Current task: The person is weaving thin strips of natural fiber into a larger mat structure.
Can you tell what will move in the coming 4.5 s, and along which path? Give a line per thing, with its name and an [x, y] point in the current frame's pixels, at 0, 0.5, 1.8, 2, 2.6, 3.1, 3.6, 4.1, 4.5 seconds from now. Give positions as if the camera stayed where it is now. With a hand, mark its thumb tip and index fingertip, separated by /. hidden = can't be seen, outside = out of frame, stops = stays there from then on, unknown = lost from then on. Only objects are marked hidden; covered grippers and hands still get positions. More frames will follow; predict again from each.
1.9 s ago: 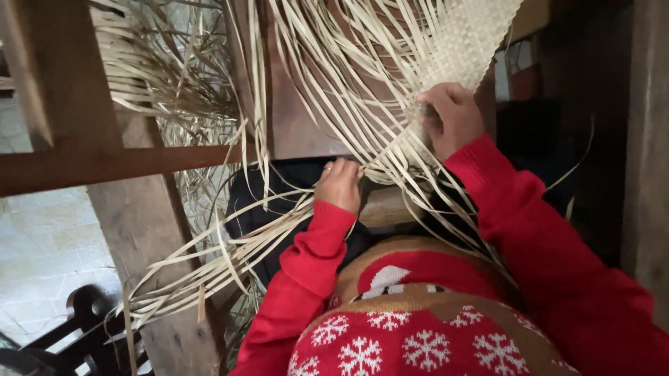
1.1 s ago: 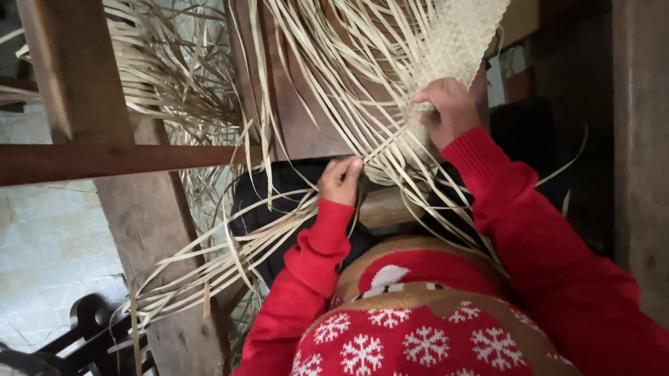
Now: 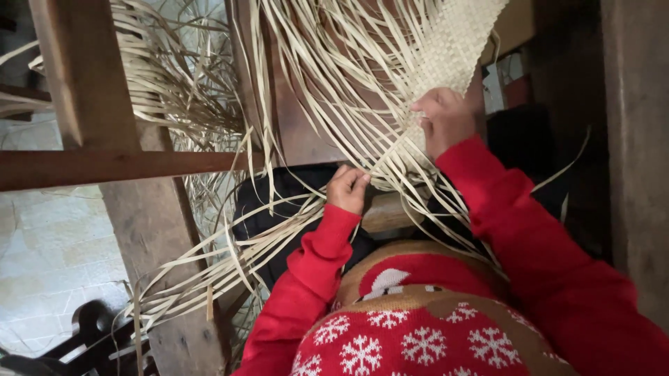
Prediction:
partly woven fiber mat with loose strips: [429, 71] [435, 74] [424, 76] [423, 76] [424, 83] [424, 87] [419, 84] [418, 85] [424, 81]
right hand: [417, 122]/[413, 111] [419, 132]/[421, 114] [413, 126]/[416, 122] [413, 126]/[415, 122] [358, 167]/[361, 163] [351, 162]/[352, 160] [373, 191]/[380, 190] [379, 195]/[384, 188] [379, 184]/[391, 184]

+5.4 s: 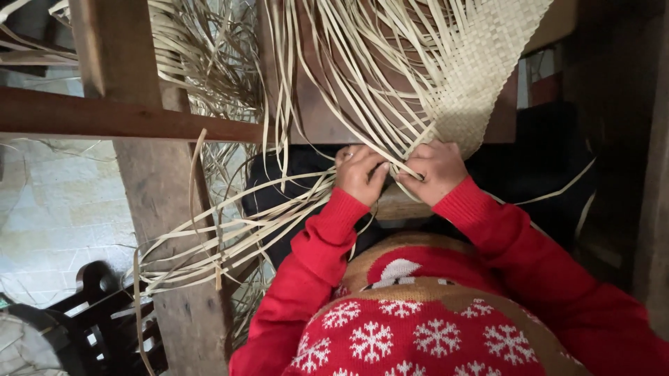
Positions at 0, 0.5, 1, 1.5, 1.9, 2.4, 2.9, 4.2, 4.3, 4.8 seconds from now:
left hand: [386, 166]/[388, 162] [397, 169]/[394, 162] [397, 167]/[393, 172] [396, 167]/[392, 170] [395, 165]/[393, 167] [395, 169]/[395, 168] [403, 175]/[402, 169] [401, 173]/[399, 164] [399, 170]/[400, 163] [396, 163]/[398, 162]
right hand: [400, 174]/[410, 175] [393, 156]/[402, 157] [390, 142]/[401, 134] [392, 171]/[421, 165] [398, 187]/[421, 182] [400, 182]/[416, 176] [397, 164]/[408, 161] [389, 172]/[409, 173] [405, 193]/[420, 189] [407, 178]/[433, 184]

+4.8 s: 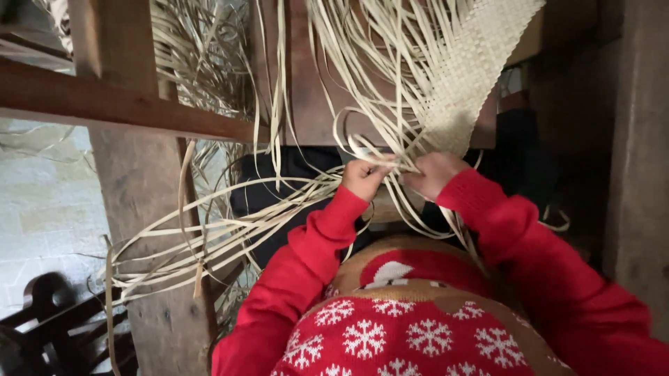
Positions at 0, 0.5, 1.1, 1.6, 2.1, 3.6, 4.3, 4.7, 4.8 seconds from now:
left hand: [392, 165]/[393, 164] [396, 169]/[392, 163] [393, 167]/[391, 161] [392, 164]/[390, 156] [398, 168]/[399, 162] [407, 168]/[403, 162] [403, 164]/[402, 162] [411, 170]/[413, 166] [414, 170]/[413, 168]
right hand: [403, 180]/[427, 185] [389, 149]/[410, 145] [380, 144]/[407, 140] [399, 190]/[427, 183] [396, 164]/[420, 162] [393, 144]/[415, 136] [421, 173]/[450, 181] [408, 153]/[416, 145] [402, 152]/[415, 152]

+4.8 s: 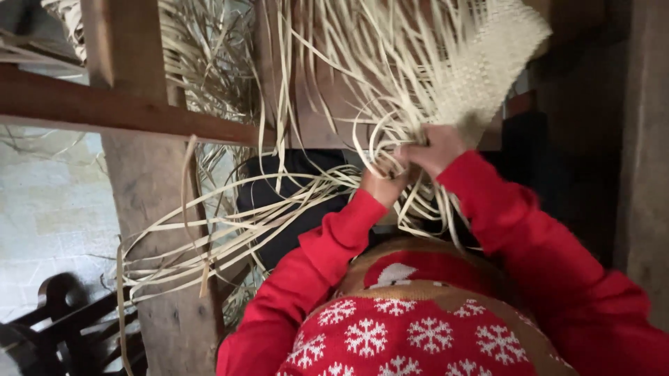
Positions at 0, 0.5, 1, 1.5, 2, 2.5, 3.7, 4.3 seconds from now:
partly woven fiber mat with loose strips: [453, 78] [450, 73] [451, 77] [450, 75] [456, 66] [456, 70] [467, 65] [465, 65]
left hand: [412, 174]/[412, 172] [408, 165]/[406, 159] [410, 165]/[406, 164] [412, 158]/[412, 150] [416, 156]/[411, 155] [413, 153]/[407, 150] [418, 154]/[411, 157] [418, 155]/[412, 157]
right hand: [400, 156]/[414, 156] [398, 146]/[419, 141] [414, 190]/[427, 175] [416, 167]/[426, 167] [417, 143]/[423, 134] [425, 171]/[465, 173] [419, 135]/[427, 112] [424, 130]/[431, 129]

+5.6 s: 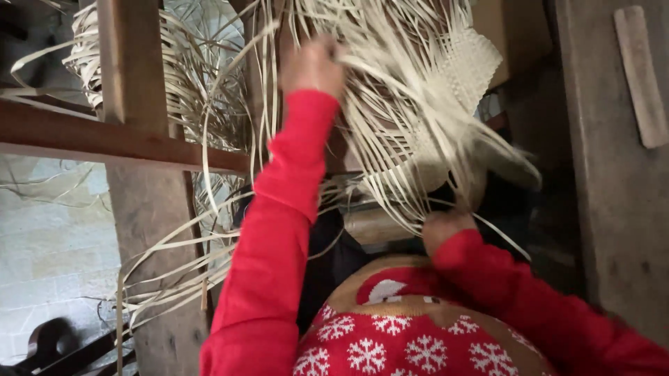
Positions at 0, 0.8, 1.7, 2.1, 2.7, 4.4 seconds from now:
left hand: [328, 63]/[334, 46] [322, 129]/[316, 126] [371, 194]/[377, 191] [358, 204]/[360, 203] [374, 183]/[371, 179] [390, 140]/[387, 144]
right hand: [437, 226]/[440, 229] [451, 180]/[453, 162] [414, 170]/[413, 154] [415, 165]/[415, 150] [411, 142]/[409, 142] [401, 145]/[402, 146]

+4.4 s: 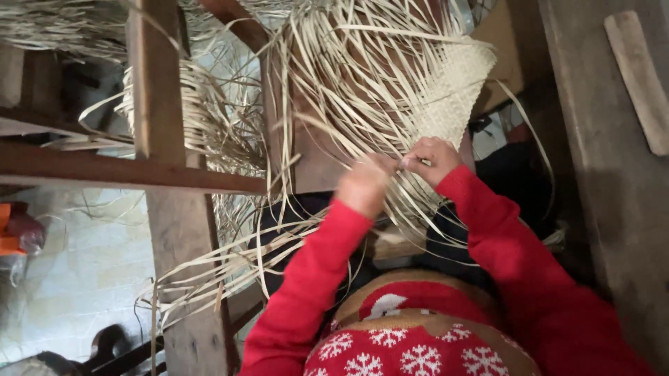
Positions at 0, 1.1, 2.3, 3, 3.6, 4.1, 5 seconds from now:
thin fiber sliver: [350, 157] [310, 186] [293, 175] [269, 211] [312, 193] [316, 211] [34, 341]
left hand: [386, 163]/[385, 166] [306, 182]/[311, 185] [296, 179]/[302, 175] [258, 226]/[255, 193] [392, 173]/[390, 178] [315, 223]/[314, 227] [105, 326]/[83, 303]

